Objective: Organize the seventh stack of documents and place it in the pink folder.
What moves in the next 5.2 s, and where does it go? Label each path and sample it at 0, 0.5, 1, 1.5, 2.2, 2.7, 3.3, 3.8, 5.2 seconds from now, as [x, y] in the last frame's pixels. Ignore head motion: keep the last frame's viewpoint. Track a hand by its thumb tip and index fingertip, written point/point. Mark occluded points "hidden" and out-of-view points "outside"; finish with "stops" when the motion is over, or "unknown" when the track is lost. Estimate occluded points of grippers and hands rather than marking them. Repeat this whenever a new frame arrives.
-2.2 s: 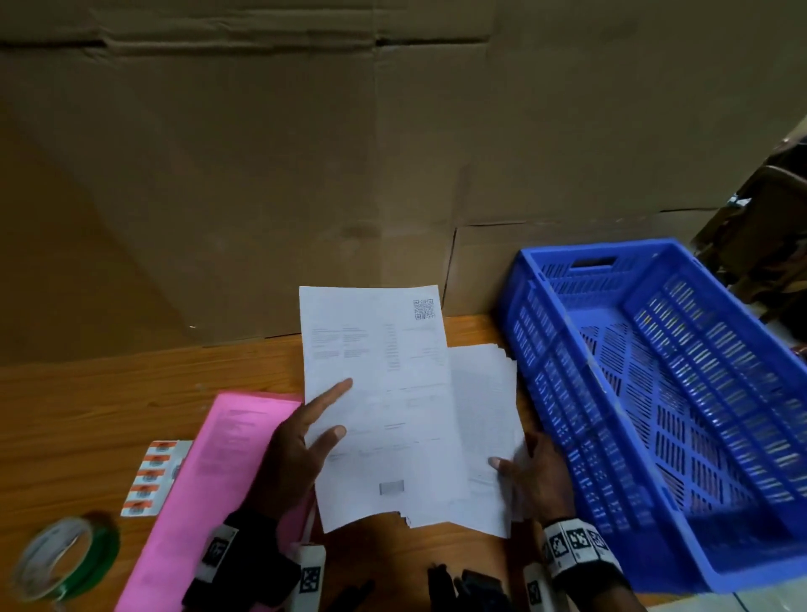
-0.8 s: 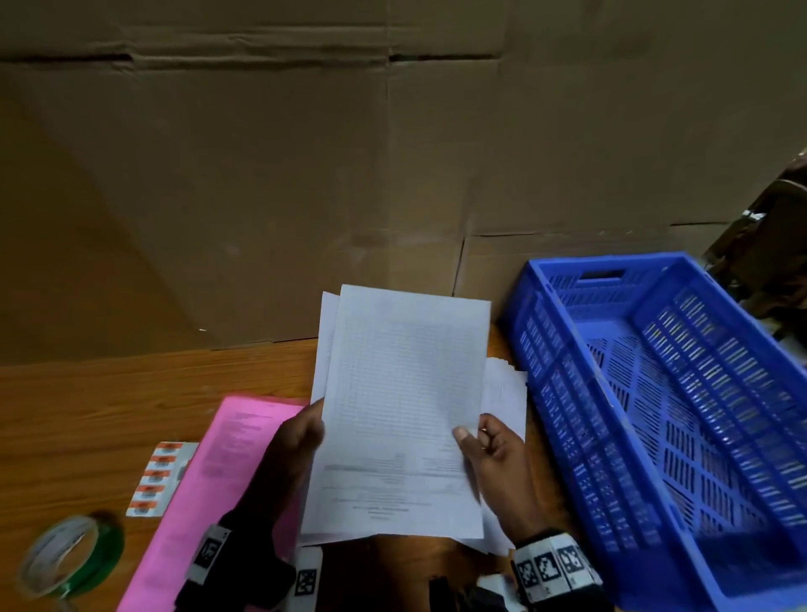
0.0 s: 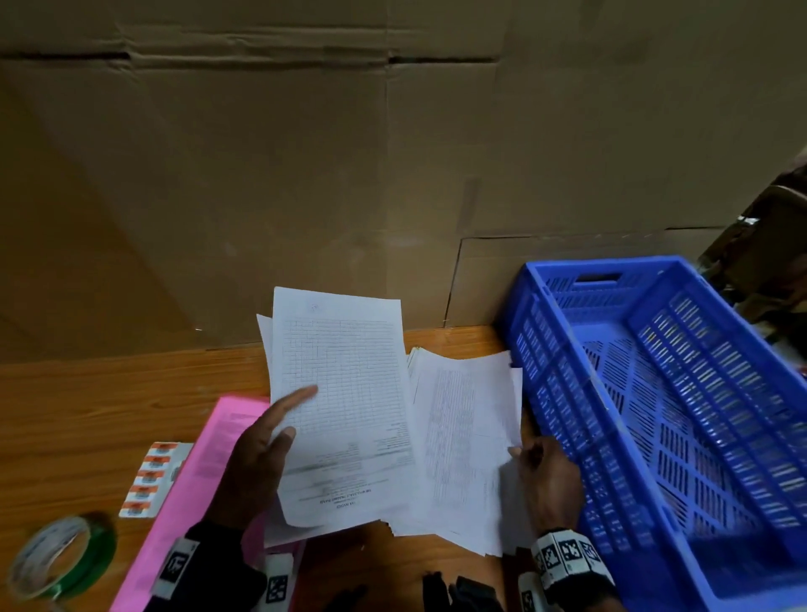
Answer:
stack of white documents: [340, 414] [341, 413] [370, 421] [340, 423] [337, 425] [341, 417] [345, 415] [320, 418] [338, 432]
sheet with torn corner: [464, 448] [493, 383] [377, 428] [338, 425] [336, 440] hidden hidden hidden hidden
invoice sheet with QR code: hidden hidden [487, 403] [473, 450] [440, 390] [349, 414] [348, 416] [321, 445] hidden
sheet with green sticker: hidden hidden hidden hidden hidden [464, 449] [484, 422] [433, 394] [347, 430]
left hand: [297, 428]/[315, 387] [309, 418]/[327, 394] [336, 421]/[332, 399] [303, 428]/[250, 367] [319, 412]/[349, 393] [313, 432]/[295, 386] [305, 432]/[323, 404] [324, 414]/[343, 398] [305, 422]/[326, 396]
right hand: [514, 448]/[526, 456] [565, 392]/[561, 386] [441, 429]/[448, 431] [510, 460]/[524, 455] [497, 406]/[495, 398] [469, 460]/[514, 412] [533, 434]/[539, 435] [489, 403]/[489, 384] [542, 385]/[540, 376]

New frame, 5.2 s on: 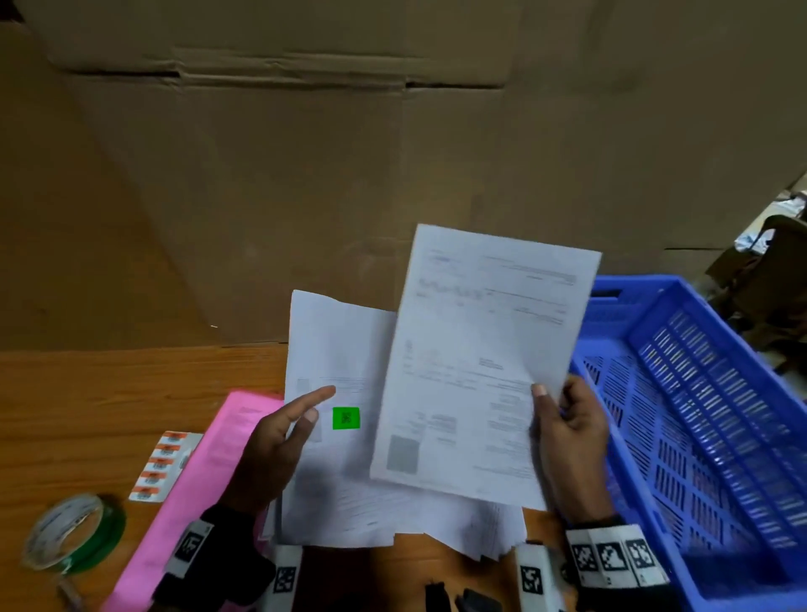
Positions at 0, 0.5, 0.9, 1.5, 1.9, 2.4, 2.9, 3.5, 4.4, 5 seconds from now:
stack of white documents: [343, 421] [353, 427] [341, 417] [338, 421] [373, 426] [328, 420] [336, 418] [374, 422] [349, 420] [351, 418]
invoice sheet with QR code: [482, 366] [364, 430] [345, 410] [338, 421] hidden hidden hidden hidden hidden hidden
sheet with rectangular blue stamp: hidden [473, 414] [472, 455] [447, 388] [388, 430] [332, 420] [341, 418] hidden hidden hidden
printed form with QR code: hidden hidden hidden hidden [490, 398] [456, 452] [516, 383] [377, 424] [352, 421] [353, 420]
sheet with green logo and stripe: hidden hidden hidden hidden hidden hidden hidden [471, 410] [470, 454] [508, 410]
left hand: [313, 409]/[333, 387] [303, 422]/[311, 390] [282, 421]/[310, 394] [318, 404]/[343, 390] [341, 421]/[339, 397] [285, 419]/[290, 377] [293, 410]/[315, 388] [344, 418]/[345, 398] [312, 419]/[328, 398] [314, 412]/[330, 388]
right hand: [537, 387]/[536, 378] [451, 439]/[465, 438] [507, 467]/[521, 471] [499, 403]/[499, 393] [444, 431]/[449, 433] [500, 464]/[514, 455] [588, 395]/[583, 386] [463, 431]/[470, 428] [498, 460]/[510, 465] [586, 378]/[588, 391]

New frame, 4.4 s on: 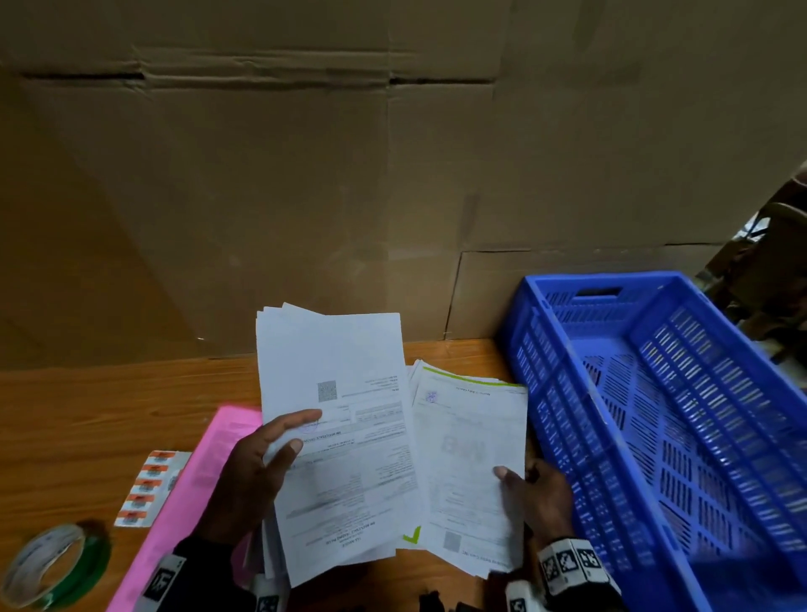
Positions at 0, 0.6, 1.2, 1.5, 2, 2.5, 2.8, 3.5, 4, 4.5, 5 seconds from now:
stack of white documents: [340, 439] [343, 437] [382, 435] [353, 439] [348, 441] [336, 442] [377, 437] [333, 439] [337, 439] [357, 435] [344, 432]
sheet with green logo and stripe: [469, 464] [508, 424] [395, 435] [358, 444] [351, 441] [336, 445] hidden hidden hidden hidden hidden
invoice sheet with QR code: hidden hidden hidden [465, 453] [475, 464] [475, 385] [390, 434] [338, 434] [339, 436] hidden hidden
table sheet with round stamp: hidden hidden hidden hidden hidden hidden hidden [475, 462] [488, 375] [364, 429] [348, 422]
invoice sheet with QR code: hidden hidden hidden hidden hidden hidden hidden hidden hidden [463, 444] [473, 464]
left hand: [301, 440]/[318, 416] [303, 432]/[321, 405] [336, 426]/[342, 414] [312, 428]/[320, 418] [304, 429]/[273, 370] [310, 424]/[331, 404] [344, 435]/[341, 416] [296, 435]/[306, 395] [309, 425]/[328, 400] [317, 436]/[317, 407] [303, 430]/[286, 367]
right hand: [498, 470]/[511, 475] [589, 389]/[592, 404] [461, 415]/[458, 420] [469, 457]/[492, 449] [513, 465]/[522, 463] [534, 394]/[533, 392] [448, 423]/[445, 418] [502, 462]/[520, 453] [536, 394]/[538, 378] [454, 428]/[458, 430] [504, 464]/[520, 457]

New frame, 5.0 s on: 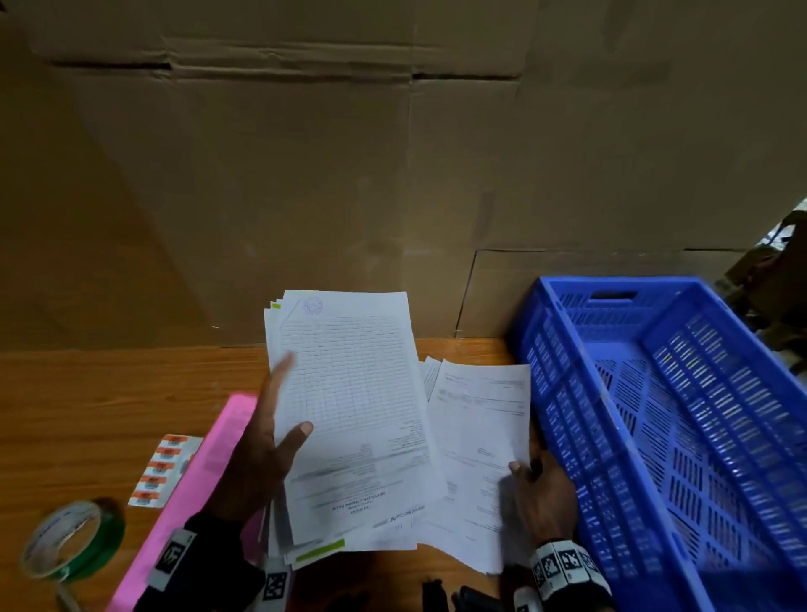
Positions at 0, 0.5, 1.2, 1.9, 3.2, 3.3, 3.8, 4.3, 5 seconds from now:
invoice sheet with QR code: [479, 462] [523, 364] [359, 416] [351, 416] hidden hidden hidden hidden hidden
sheet with sideways print: hidden hidden [466, 450] [475, 459] [348, 430] [346, 430] [356, 428] [350, 430] hidden
sheet with dense table: hidden hidden hidden hidden [473, 458] [474, 460] [481, 449] [485, 379] [362, 432]
left hand: [314, 420]/[298, 357] [322, 410]/[339, 386] [321, 427]/[322, 396] [315, 426]/[333, 401] [311, 425]/[305, 390] [312, 425]/[286, 366] [314, 426]/[331, 392] [325, 411]/[353, 397] [333, 426]/[291, 354]
right hand: [510, 463]/[527, 457] [574, 386]/[574, 379] [474, 455]/[501, 449] [516, 464]/[528, 475] [497, 477]/[523, 462] [501, 469]/[525, 454] [525, 458]/[534, 467] [566, 402]/[570, 403] [492, 483]/[519, 470]

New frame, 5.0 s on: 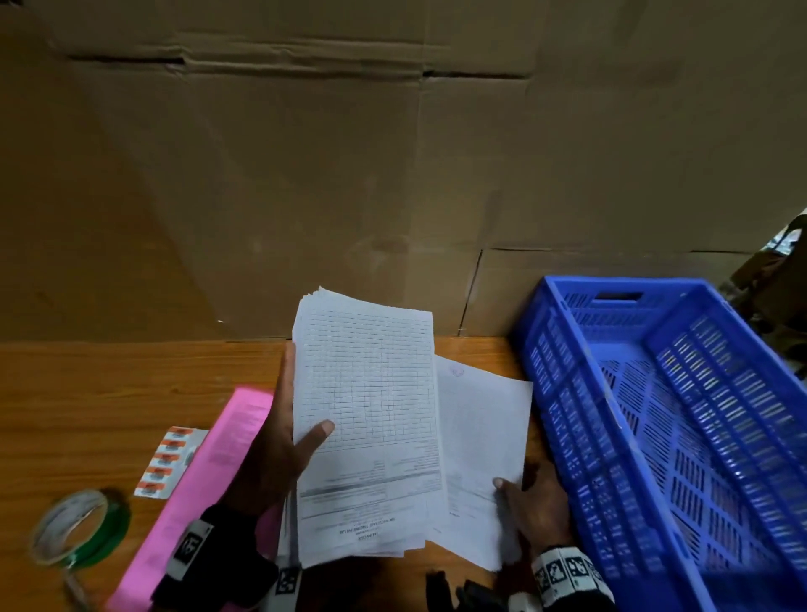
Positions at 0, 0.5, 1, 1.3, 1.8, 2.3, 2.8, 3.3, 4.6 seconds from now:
stack of white documents: [368, 427] [371, 429] [359, 429] [346, 429] [369, 461] [376, 516] [424, 521] [422, 575] [434, 597]
sheet with dense table: [368, 427] [373, 429] [361, 432] [346, 429] hidden hidden hidden hidden hidden
table sheet with round stamp: [479, 454] [485, 457] [522, 384] [459, 387] [373, 458] [378, 513] [424, 520] [421, 574] [433, 596]
left hand: [340, 420]/[299, 349] [335, 424]/[347, 389] [325, 419]/[340, 394] [321, 402]/[353, 393] [320, 456]/[328, 432] [316, 517]/[305, 439] [378, 566]/[335, 534] [385, 610]/[358, 560] [391, 584]/[360, 561]
right hand: [495, 480]/[522, 469] [514, 472]/[528, 477] [603, 412]/[601, 407] [510, 409]/[515, 411] [432, 476]/[467, 446] [436, 532]/[446, 489] [475, 580]/[492, 542] [459, 609]/[477, 575] [475, 604]/[511, 559]

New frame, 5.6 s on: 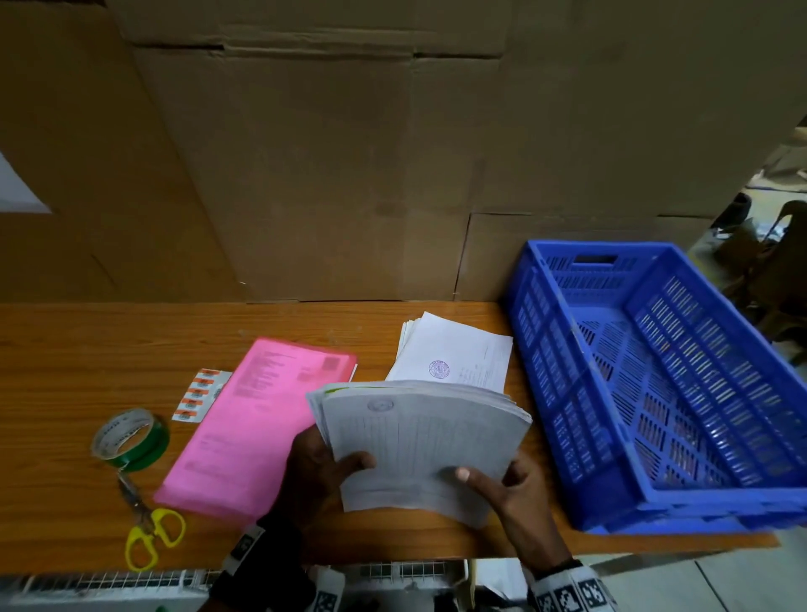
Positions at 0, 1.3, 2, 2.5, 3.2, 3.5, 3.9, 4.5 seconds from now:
stack of white documents: [421, 444] [424, 458] [417, 468] [424, 458] [429, 449] [421, 459] [419, 457] [422, 431]
table sheet with round stamp: [421, 449] [424, 463] [417, 471] [424, 462] [429, 451] [421, 459] [419, 457] [422, 435]
left hand: [377, 463]/[368, 427] [380, 435]/[353, 381] [371, 475]/[356, 434] [387, 469]/[361, 441] [386, 497]/[355, 438] [374, 491]/[370, 454] [374, 487]/[367, 446] [377, 464]/[359, 432]
right hand: [458, 483]/[470, 441] [471, 456]/[479, 426] [446, 481]/[462, 448] [448, 482]/[468, 451] [444, 505]/[460, 476] [458, 487]/[457, 467] [461, 454]/[465, 427] [465, 459]/[471, 439]

